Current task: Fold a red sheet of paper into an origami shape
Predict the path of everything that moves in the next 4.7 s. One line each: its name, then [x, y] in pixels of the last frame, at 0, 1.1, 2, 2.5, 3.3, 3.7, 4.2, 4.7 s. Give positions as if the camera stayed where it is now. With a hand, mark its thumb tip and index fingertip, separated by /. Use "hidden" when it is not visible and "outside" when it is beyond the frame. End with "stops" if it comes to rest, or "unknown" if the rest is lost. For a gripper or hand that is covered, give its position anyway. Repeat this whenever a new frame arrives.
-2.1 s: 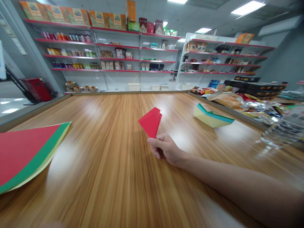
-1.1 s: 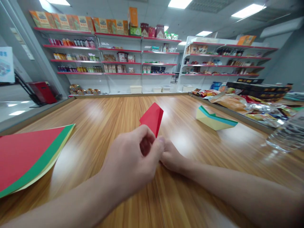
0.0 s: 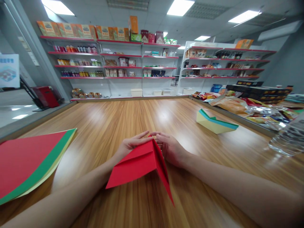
folded red paper: [143, 165] [149, 184] [148, 179] [144, 143] [151, 148] [150, 148] [149, 153] [145, 158]
left hand: [149, 151]/[151, 139] [150, 161]/[149, 162] [146, 168]/[147, 167] [142, 137]/[142, 134] [142, 136]/[147, 136] [139, 136]/[146, 135] [137, 134]/[143, 137] [138, 137]/[142, 139]
right hand: [156, 138]/[151, 135] [149, 157]/[152, 159] [152, 167]/[151, 165] [167, 126]/[159, 132] [153, 142]/[151, 135] [152, 143]/[152, 134] [152, 147]/[149, 146] [152, 161]/[144, 136]

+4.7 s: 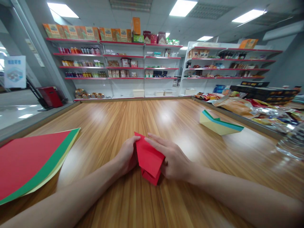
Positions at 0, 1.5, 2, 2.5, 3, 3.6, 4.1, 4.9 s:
folded red paper: [149, 158] [153, 139] [161, 151] [160, 150] [159, 160] [151, 163] [149, 157] [152, 169]
left hand: [142, 137]/[145, 140] [152, 138]/[152, 137] [157, 149]/[157, 152] [157, 146]/[159, 150] [161, 151]/[159, 160] [154, 136]/[149, 154] [148, 134]/[141, 152] [154, 143]/[154, 159]
right hand: [156, 161]/[148, 136] [158, 140]/[155, 141] [161, 136]/[160, 138] [162, 135]/[161, 138] [163, 131]/[164, 144] [154, 148]/[161, 161] [151, 156]/[153, 168] [161, 135]/[163, 151]

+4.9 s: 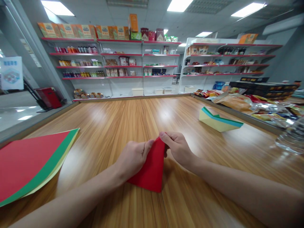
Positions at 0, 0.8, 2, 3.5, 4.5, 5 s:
folded red paper: [151, 168] [154, 173] [149, 156] [142, 159] [152, 182] [150, 177]
left hand: [153, 142]/[153, 157] [160, 150]/[155, 159] [146, 134]/[144, 151] [140, 129]/[137, 145] [159, 144]/[158, 164] [154, 141]/[151, 159]
right hand: [159, 134]/[162, 149] [159, 134]/[163, 150] [152, 144]/[152, 156] [148, 156]/[155, 177] [159, 136]/[164, 152] [154, 142]/[155, 156]

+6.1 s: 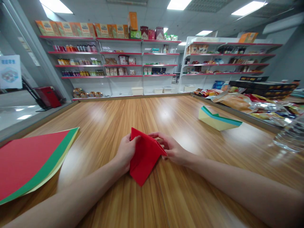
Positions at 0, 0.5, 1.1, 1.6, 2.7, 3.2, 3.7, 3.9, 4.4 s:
folded red paper: [145, 155] [153, 147] [154, 143] [155, 141] [147, 137] [149, 147] [140, 144] [141, 144] [143, 144]
left hand: [144, 137]/[143, 136] [147, 136]/[146, 133] [144, 132]/[144, 130] [140, 131]/[144, 132] [136, 133]/[132, 125] [148, 149]/[147, 137] unknown
right hand: [158, 154]/[149, 140] [159, 132]/[156, 129] [156, 141]/[153, 131] [157, 138]/[153, 133] [155, 138]/[155, 142] [162, 139]/[161, 138] [154, 151]/[151, 147] [152, 155]/[149, 153] [151, 156]/[146, 149]

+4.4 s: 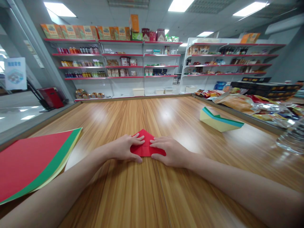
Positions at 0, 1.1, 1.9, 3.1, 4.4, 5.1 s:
folded red paper: [145, 145] [147, 145] [145, 144] [144, 139] [143, 137] [139, 140]
left hand: [141, 164]/[148, 142] [143, 155]/[149, 143] [144, 157]/[148, 140] [144, 152]/[152, 142] [135, 154]/[146, 139] [133, 156]/[138, 144]
right hand: [153, 157]/[148, 149] [154, 158]/[152, 150] [152, 155]/[148, 149] [155, 146]/[149, 144] [156, 148]/[143, 140] [151, 151]/[144, 142]

